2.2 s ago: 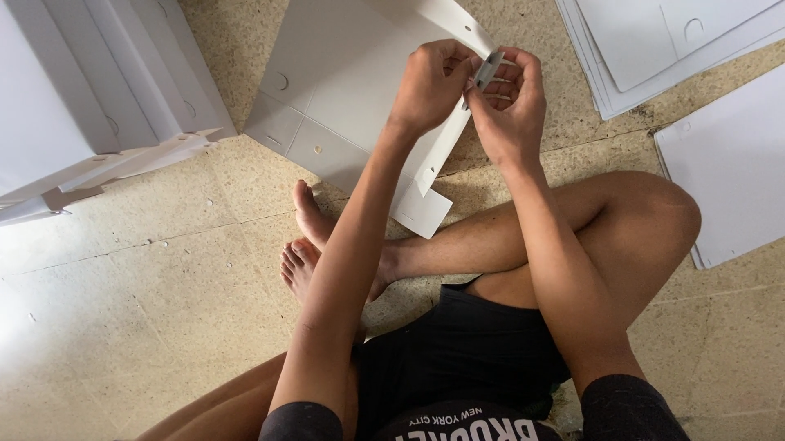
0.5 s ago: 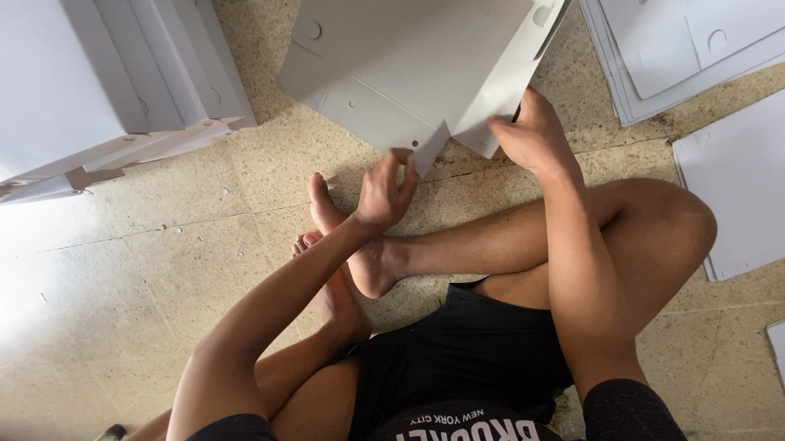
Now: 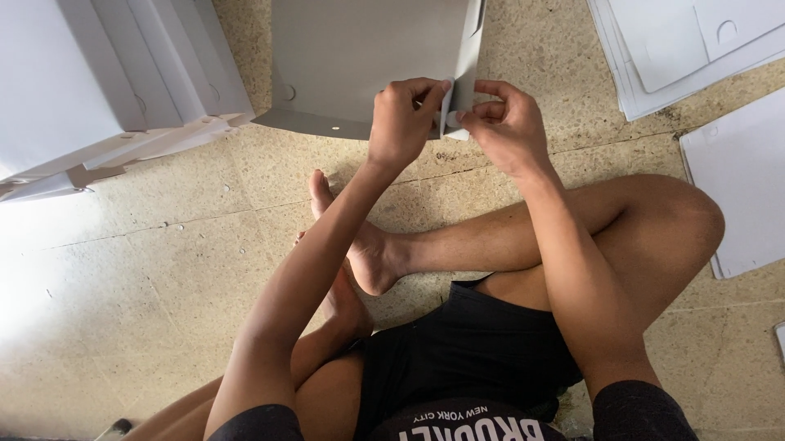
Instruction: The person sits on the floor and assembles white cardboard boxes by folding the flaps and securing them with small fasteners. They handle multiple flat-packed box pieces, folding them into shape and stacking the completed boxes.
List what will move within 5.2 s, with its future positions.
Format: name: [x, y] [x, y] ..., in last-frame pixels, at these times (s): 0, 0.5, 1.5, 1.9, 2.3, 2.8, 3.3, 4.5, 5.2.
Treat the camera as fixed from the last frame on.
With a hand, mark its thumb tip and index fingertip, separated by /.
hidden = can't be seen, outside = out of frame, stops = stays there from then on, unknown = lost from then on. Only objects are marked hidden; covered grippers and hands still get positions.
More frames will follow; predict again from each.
deep white cardboard box: [372, 49] [370, 57] [358, 66] [382, 56] [403, 92] [367, 102] [366, 102] [426, 71] [390, 74]
left hand: [449, 85]/[449, 104] [447, 109]/[453, 123] [453, 105]/[464, 93] [462, 146]/[460, 111] [481, 170]/[478, 170] [468, 68]/[477, 54] [488, 77]/[489, 75] [385, 119]/[436, 74] [455, 114]/[445, 102]
right hand: [455, 117]/[467, 89] [457, 109]/[466, 87] [449, 98]/[456, 95] [466, 100]/[469, 103] [505, 68]/[501, 78] [464, 95]/[476, 54] [491, 90]/[485, 58] [501, 71]/[500, 64] [499, 85]/[523, 58]

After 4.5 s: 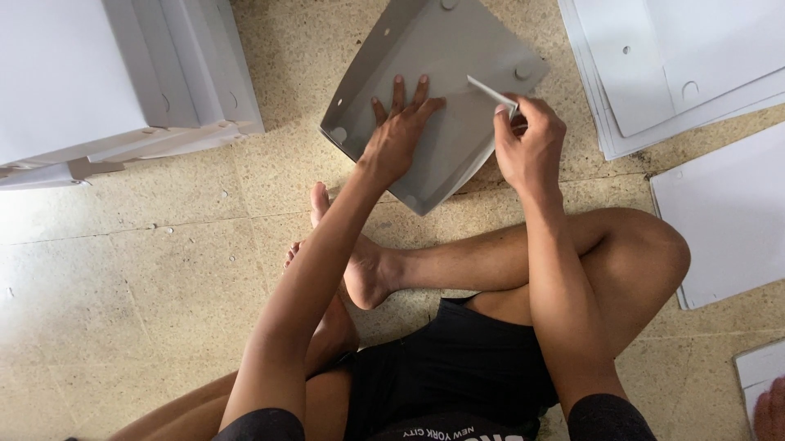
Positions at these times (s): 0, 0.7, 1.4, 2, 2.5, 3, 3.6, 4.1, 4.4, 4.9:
deep white cardboard box: [432, 100] [399, 100] [383, 106] [377, 111] [374, 112] [372, 111] [391, 151] [401, 152] stops
left hand: [389, 140]/[439, 104] [456, 141]/[448, 129] [465, 144]/[450, 116] [456, 136]/[449, 139] [450, 134]/[451, 137] [463, 141]/[455, 131] [452, 106]/[432, 100] [471, 118]/[476, 96] stops
right hand: [500, 106]/[499, 100] [497, 118]/[518, 97] [473, 145]/[468, 147] [462, 138]/[462, 124] [460, 136]/[464, 124] [463, 133]/[462, 124] [463, 132]/[455, 119] [488, 114]/[484, 107] [493, 106]/[483, 117] [488, 115]/[487, 131]

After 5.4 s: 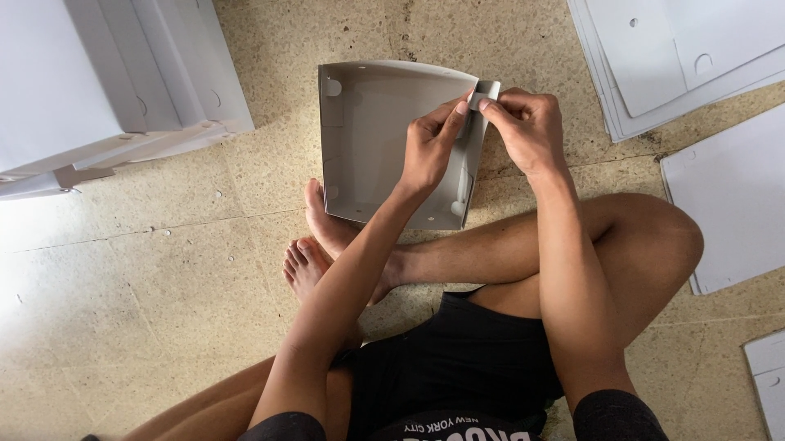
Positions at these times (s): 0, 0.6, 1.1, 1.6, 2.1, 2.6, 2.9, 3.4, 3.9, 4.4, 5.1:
deep white cardboard box: [396, 145] [402, 145] [421, 148] [432, 141] [425, 147] [407, 106] [289, 41] stops
white cardboard lid sheet: [734, 196] [734, 196] [734, 196] [734, 196] [734, 196] [734, 196] [734, 196] [734, 196] [734, 196] [734, 196] [776, 194]
left hand: [463, 104]/[474, 92] [483, 106]/[475, 91] [416, 102]/[423, 77] [344, 61]/[377, 76] [308, 106]/[301, 63] [373, 185]/[346, 155] [346, 180]/[326, 131] [453, 207]/[465, 166] [710, 245]/[717, 232] [681, 229]/[676, 223] [708, 198]/[719, 207]
right hand: [480, 104]/[489, 128] [487, 90]/[485, 94] [484, 103]/[494, 65] [476, 33]/[464, 48] [524, 59]/[542, 10] [453, 179]/[474, 127] [405, 117]/[396, 69] [661, 169]/[679, 139] [680, 247]/[740, 221] [672, 244]/[719, 214] [728, 262]/[748, 249]

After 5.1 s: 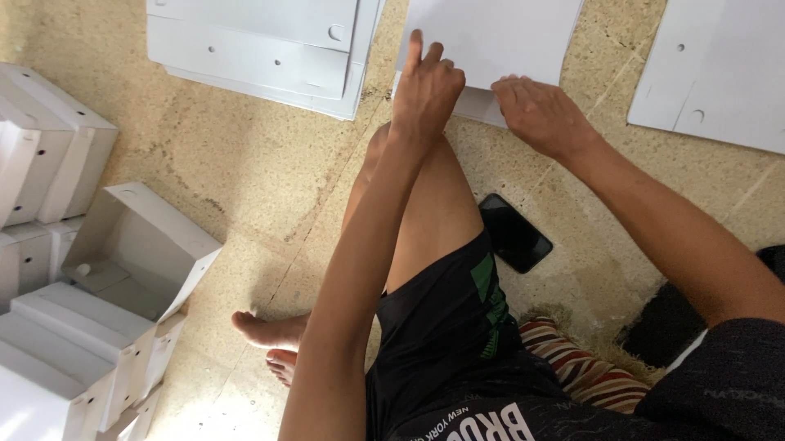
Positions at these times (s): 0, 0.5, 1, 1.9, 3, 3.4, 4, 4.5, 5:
white cardboard lid sheet: [493, 27] [498, 37] [508, 12] [273, 156] [268, 166] [271, 165] [269, 168] [288, 177] [281, 206]
left hand: [438, 88]/[446, 86] [453, 83]/[454, 99] [451, 78]/[483, 21] [255, 240]/[237, 232] [285, 228]/[286, 229] [293, 226]/[291, 224] [291, 209]/[298, 209] [330, 180]/[320, 178] [254, 155]/[245, 142]
right hand: [509, 102]/[497, 87] [495, 111]/[503, 72] [565, 33]/[544, 21] [303, 139]/[319, 147] [313, 160]/[320, 152] [322, 153]/[327, 148] [312, 156]/[309, 151] [306, 133]/[291, 116] [271, 150]/[248, 142]

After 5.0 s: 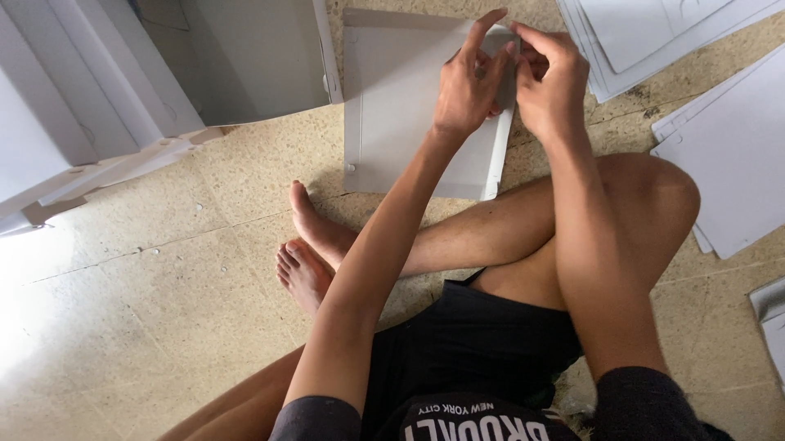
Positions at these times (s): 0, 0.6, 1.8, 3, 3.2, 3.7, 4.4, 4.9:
white cardboard lid sheet: [423, 105] [423, 106] [426, 107] [425, 110] [423, 110] [428, 102] [424, 64] [431, 68]
left hand: [511, 50]/[505, 22] [500, 53]/[496, 21] [508, 53]/[508, 42] [501, 46]/[501, 38] [498, 49]/[501, 37] [501, 177]/[491, 148] [498, 122]/[503, 112] [501, 123]/[505, 112]
right hand: [518, 57]/[511, 26] [518, 44]/[516, 27] [526, 42]/[535, 50] [511, 39]/[511, 32] [516, 49]/[504, 35] [514, 50]/[510, 49] [504, 102]/[505, 97] [514, 127]/[507, 117]

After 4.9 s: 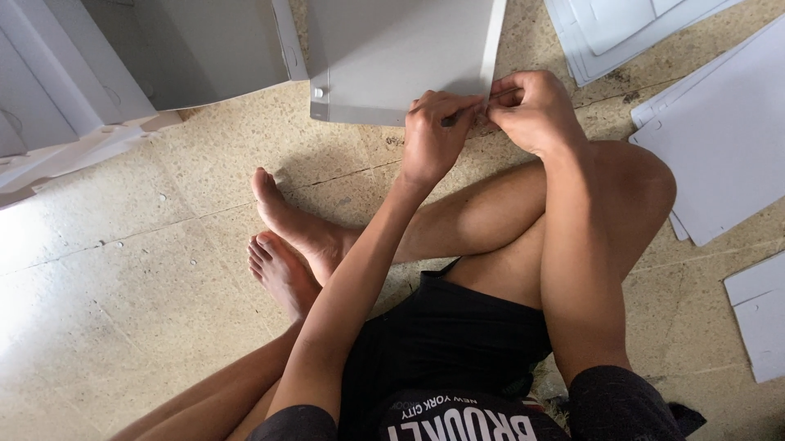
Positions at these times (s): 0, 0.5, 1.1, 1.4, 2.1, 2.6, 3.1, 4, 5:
white cardboard lid sheet: [402, 47] [392, 41] [391, 43] [392, 40] [390, 40] [388, 40] [408, 40] [441, 58] [463, 51]
left hand: [478, 106]/[482, 95] [477, 102]/[477, 78] [468, 93]/[474, 72] [472, 90]/[470, 74] [469, 92]/[475, 84] [468, 88]/[467, 77] [487, 118]/[479, 109] [372, 143]/[347, 96] [354, 69]/[373, 24]
right hand: [492, 110]/[485, 100] [485, 86]/[490, 67] [477, 86]/[494, 66] [480, 82]/[498, 62] [477, 88]/[487, 67] [486, 93]/[473, 85] [502, 114]/[482, 118] [534, 20]/[536, 4] [559, 12]/[551, 9]

